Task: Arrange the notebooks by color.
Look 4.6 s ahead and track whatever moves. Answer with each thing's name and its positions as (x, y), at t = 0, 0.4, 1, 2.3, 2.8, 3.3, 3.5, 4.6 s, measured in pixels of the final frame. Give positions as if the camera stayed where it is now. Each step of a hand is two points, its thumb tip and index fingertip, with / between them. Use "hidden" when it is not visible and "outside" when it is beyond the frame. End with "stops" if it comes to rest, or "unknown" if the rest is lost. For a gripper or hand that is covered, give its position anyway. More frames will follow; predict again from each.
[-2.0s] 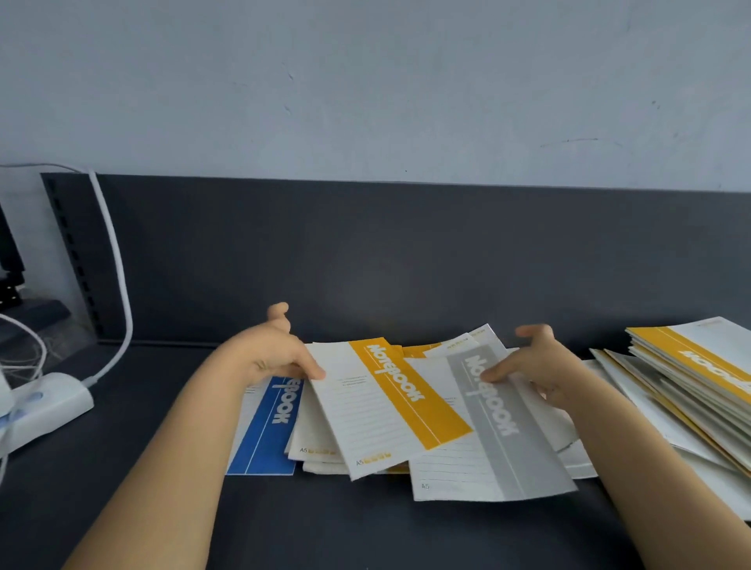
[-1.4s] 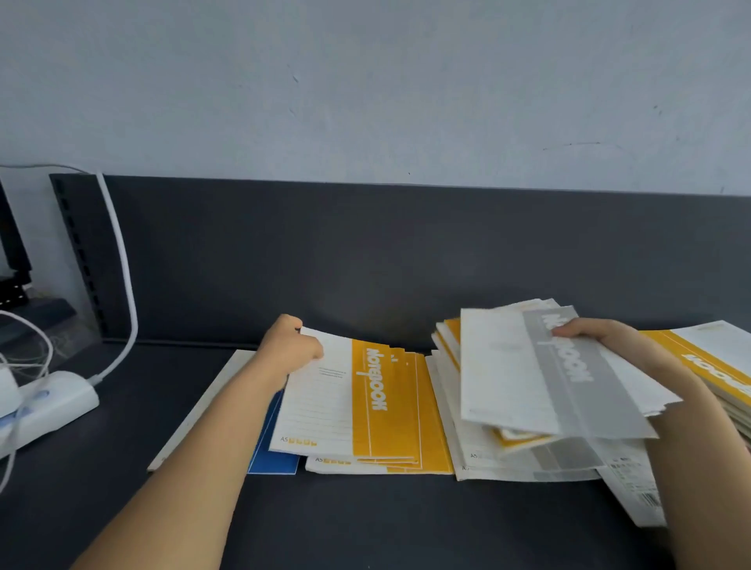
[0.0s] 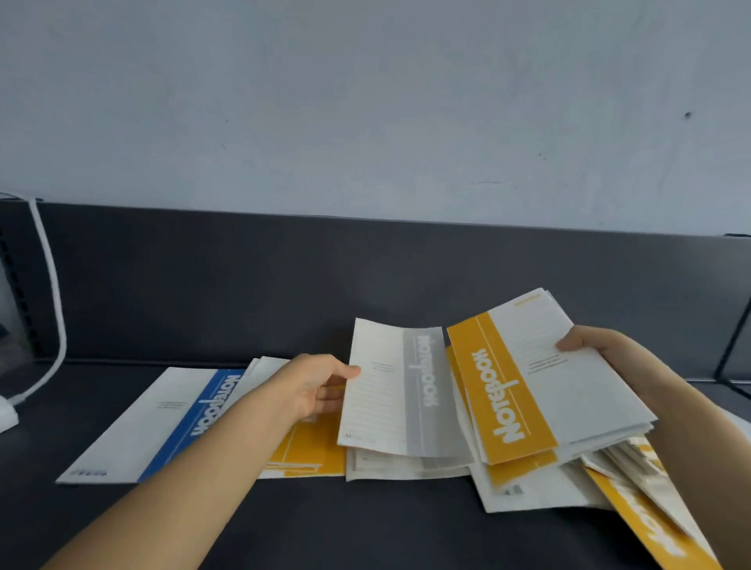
gray and white notebook: (399, 391) (438, 450) (438, 450) (438, 450) (438, 450) (438, 450) (438, 450) hidden
yellow and white notebook: (540, 376) (565, 393) (529, 426) (328, 390) (327, 445) (288, 426) (302, 428) (302, 428)
gray and white notebook: hidden hidden hidden (524, 454) (493, 455) (440, 448) (430, 448) (411, 411)
yellow and white notebook: hidden hidden hidden (491, 338) (471, 339) (441, 326) (435, 325) (570, 304)
left hand: (363, 378)/(356, 374) (465, 364)/(459, 368) (426, 384)/(397, 349) (323, 327)/(353, 321) (376, 434)/(360, 382) (253, 480)/(311, 391) (331, 453)/(338, 388) (361, 377)/(368, 372)
right hand: (552, 345)/(527, 352) (538, 373)/(502, 337) (519, 406)/(499, 368) (522, 401)/(503, 368) (504, 399)/(485, 372) (471, 396)/(454, 365) (462, 396)/(448, 363) (610, 351)/(589, 340)

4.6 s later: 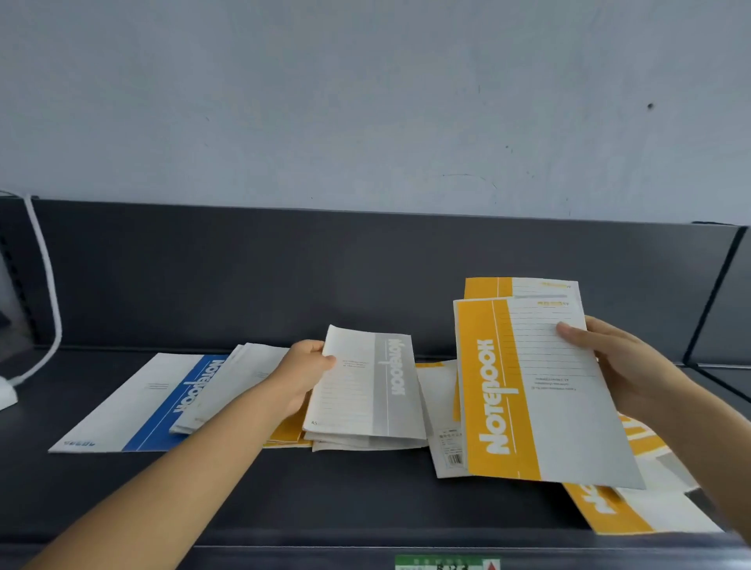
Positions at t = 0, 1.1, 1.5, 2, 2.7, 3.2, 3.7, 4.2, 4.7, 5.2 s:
gray and white notebook: (367, 385) (329, 433) stops
yellow and white notebook: (537, 390) (402, 411) (386, 413) (339, 377) (391, 440) (375, 389) (264, 356) (249, 395) (243, 399) (243, 399)
gray and white notebook: hidden hidden (455, 451) (481, 424) (468, 470) (462, 439) (385, 387) (404, 397) (404, 399) (307, 332)
yellow and white notebook: (522, 288) (433, 304) (448, 326) (457, 325) (437, 350) (418, 307) (379, 301) (386, 306) (415, 299) (490, 350)
left hand: (333, 359)/(340, 355) (371, 387)/(368, 388) (357, 376)/(357, 386) (343, 310)/(372, 320) (424, 424)/(377, 376) (355, 339)/(322, 315) (230, 343)/(243, 325) (243, 374)/(234, 353) (352, 383)/(348, 363) (270, 315)/(282, 315)
right hand: (556, 330)/(540, 321) (465, 336)/(450, 336) (461, 354)/(447, 350) (496, 345)/(482, 353) (421, 408)/(427, 378) (419, 373)/(427, 332) (397, 341)/(392, 332) (412, 352)/(406, 343) (422, 343)/(428, 330) (516, 334)/(518, 342)

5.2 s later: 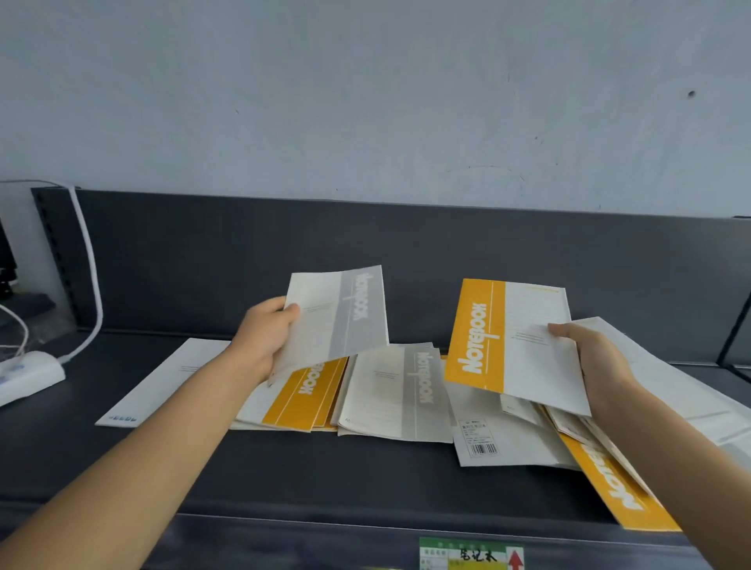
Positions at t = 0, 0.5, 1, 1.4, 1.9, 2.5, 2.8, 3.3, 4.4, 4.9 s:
gray and white notebook: (332, 321) (387, 390) (379, 399) stops
yellow and white notebook: (516, 343) (501, 358) (413, 322) (315, 348) (268, 378) (284, 376) (287, 385) stops
yellow and white notebook: (634, 364) (634, 364) (634, 364) (634, 364) (634, 364) (634, 364) (634, 364) (586, 363) (442, 305) (361, 329)
left hand: (298, 303)/(309, 304) (379, 363)/(362, 341) (354, 345)/(365, 340) (271, 317)/(273, 325) (267, 359)/(259, 318) (283, 359)/(277, 333) (403, 337)/(390, 316) (609, 355)/(593, 354) (415, 301)/(416, 299) (328, 334)/(323, 322)
right hand: (544, 327)/(545, 336) (525, 348)/(515, 345) (470, 320)/(461, 311) (383, 342)/(380, 342) (288, 389)/(318, 380) (321, 379)/(349, 358) (466, 361)/(480, 334) (635, 390)/(666, 383) (460, 318)/(453, 304) (365, 320)/(370, 319)

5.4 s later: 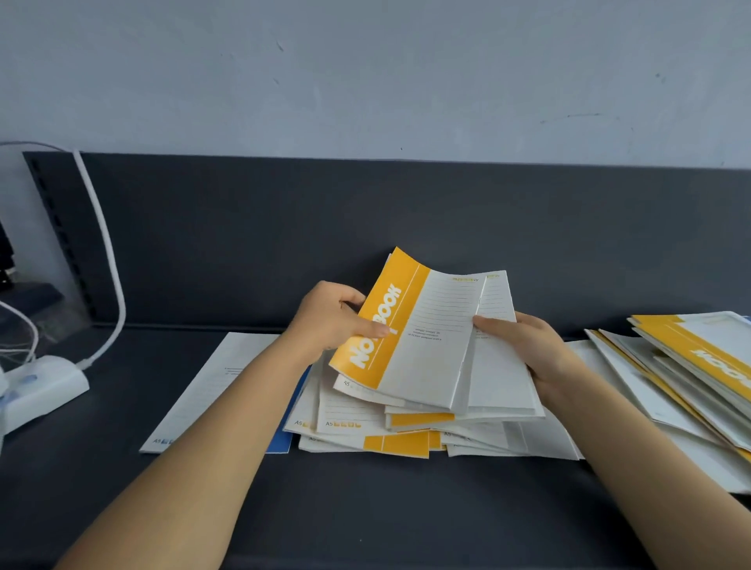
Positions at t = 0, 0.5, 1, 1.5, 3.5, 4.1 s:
yellow and white notebook: (408, 329) (377, 324) (367, 298) (330, 373) (487, 399) (487, 399)
gray and white notebook: hidden (474, 337) (479, 356) (521, 344) (500, 384) (481, 416)
yellow and white notebook: hidden hidden hidden hidden (631, 300) (533, 309)
left hand: (391, 329)/(379, 313) (346, 301)/(348, 290) (303, 265)/(305, 255) (339, 261)/(359, 257) (460, 363)/(432, 339) (470, 320)/(459, 320)
right hand: (473, 322)/(466, 315) (511, 320)/(488, 315) (517, 331)/(486, 326) (563, 327)/(526, 322) (646, 279)/(613, 287) (575, 282)/(554, 284)

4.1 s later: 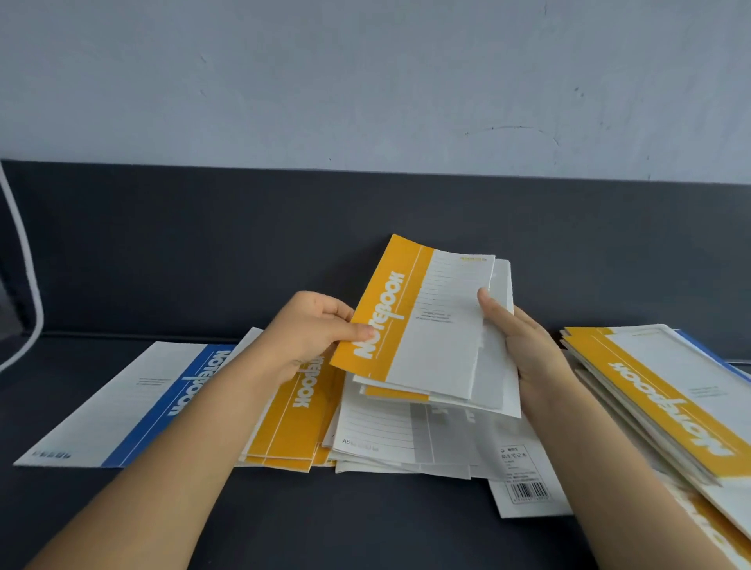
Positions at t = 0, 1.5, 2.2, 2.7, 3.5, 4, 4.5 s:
yellow and white notebook: (417, 320) (377, 377) (393, 360) (328, 403) (283, 411) stops
gray and white notebook: (493, 353) (444, 441) (454, 419) (450, 402) (430, 363) (408, 367) (415, 365)
left hand: (376, 331)/(369, 331) (309, 362)/(308, 301) (349, 322)/(351, 310) (295, 349)/(300, 312) (393, 343)/(396, 338) (364, 345)/(359, 324) (359, 342)/(356, 332)
right hand: (476, 293)/(465, 295) (478, 360)/(471, 359) (482, 380)/(473, 340) (486, 377)/(470, 343) (492, 340)/(470, 287) (464, 348)/(471, 300) (475, 341)/(471, 296)

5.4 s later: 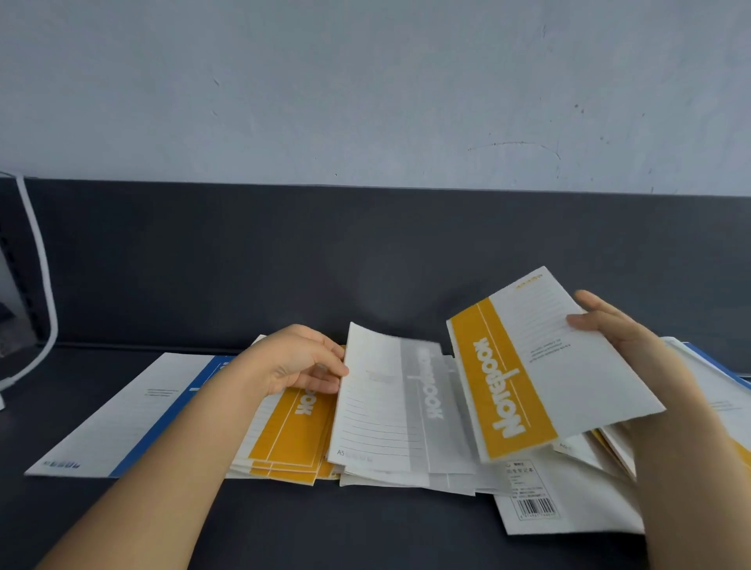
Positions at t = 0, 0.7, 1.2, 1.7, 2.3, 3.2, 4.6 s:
gray and white notebook: (397, 405) (350, 438) stops
yellow and white notebook: (546, 362) (443, 361) (426, 368) (333, 352) (287, 433) (266, 416) (277, 422)
gray and white notebook: hidden hidden hidden (446, 389) (438, 393) (441, 385) (395, 364)
left hand: (349, 374)/(350, 362) (385, 353)/(382, 337) (385, 351)/(376, 343) (307, 316)/(327, 306) (375, 379)/(353, 351) (302, 410)/(250, 369) (343, 331)/(341, 311)
right hand: (566, 316)/(568, 291) (479, 337)/(463, 325) (466, 344)/(454, 331) (469, 340)/(458, 342) (467, 345)/(455, 347) (471, 340)/(460, 341) (507, 321)/(483, 303)

